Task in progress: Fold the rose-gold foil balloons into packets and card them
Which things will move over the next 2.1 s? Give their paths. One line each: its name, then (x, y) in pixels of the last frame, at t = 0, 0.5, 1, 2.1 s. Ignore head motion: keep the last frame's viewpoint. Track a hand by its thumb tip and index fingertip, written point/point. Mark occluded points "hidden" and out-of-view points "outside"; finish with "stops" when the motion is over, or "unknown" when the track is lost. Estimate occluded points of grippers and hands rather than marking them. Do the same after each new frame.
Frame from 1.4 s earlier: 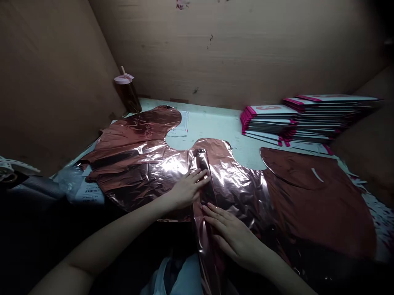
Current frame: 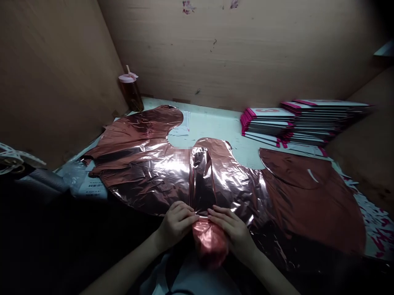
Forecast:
rose-gold foil balloon: (205, 209) (201, 183) (201, 185) (190, 174)
left hand: (194, 218)/(202, 219) (198, 202)/(202, 183) (191, 201)/(197, 200) (193, 182)/(192, 166)
right hand: (218, 223)/(209, 218) (207, 200)/(203, 182) (214, 198)/(208, 194) (197, 169)/(200, 171)

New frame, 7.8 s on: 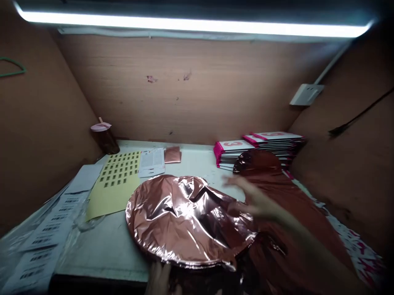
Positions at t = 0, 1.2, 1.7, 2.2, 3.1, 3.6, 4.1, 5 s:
rose-gold foil balloon: (194, 221) (190, 233) (255, 203) (251, 245) (229, 228) (225, 229) (214, 230) (205, 230)
left hand: (172, 282)/(173, 253) (164, 286)/(167, 290) (157, 288)/outside (164, 280)/(168, 275) (180, 273)/(185, 254) (187, 278)/(187, 257) (181, 278)/(186, 257) (171, 281)/(177, 270)
right hand: (233, 208)/(227, 184) (183, 248)/(179, 251) unknown

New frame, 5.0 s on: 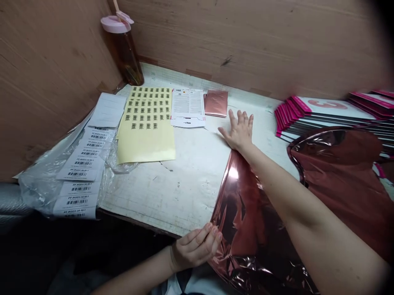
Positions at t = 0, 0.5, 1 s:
rose-gold foil balloon: (271, 217) (286, 237) (271, 227)
right hand: (218, 129)/(229, 111) (184, 194)/(192, 161) (211, 143)/(215, 125)

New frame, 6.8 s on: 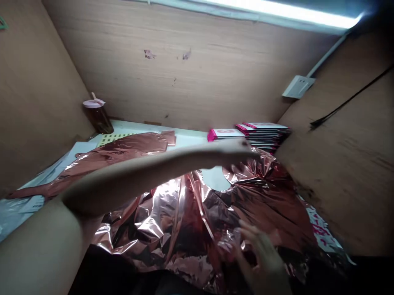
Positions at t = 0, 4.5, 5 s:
rose-gold foil balloon: (225, 209) (186, 185) (176, 187)
left hand: (257, 155)/(244, 169) (172, 226)/(174, 203) unknown

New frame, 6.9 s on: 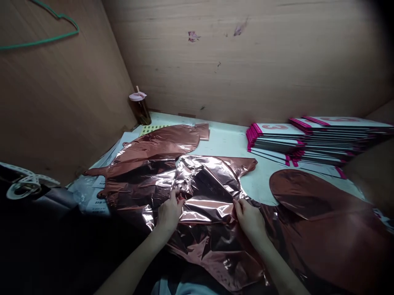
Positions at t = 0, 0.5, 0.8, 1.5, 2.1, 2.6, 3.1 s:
rose-gold foil balloon: (209, 193) (219, 194) (219, 199) (223, 203) (229, 203) (227, 208) (230, 222)
left hand: (181, 200)/(179, 194) (223, 244)/(227, 215) (185, 228)/(203, 215) (198, 200)/(197, 186) (216, 220)/(215, 199) (214, 227)/(208, 208) (204, 225)/(207, 208)
right hand: (236, 203)/(237, 211) (240, 228)/(230, 216) (257, 237)/(241, 227) (243, 202)/(250, 212) (244, 216)/(249, 197) (221, 190)/(214, 189) (219, 231)/(215, 229)

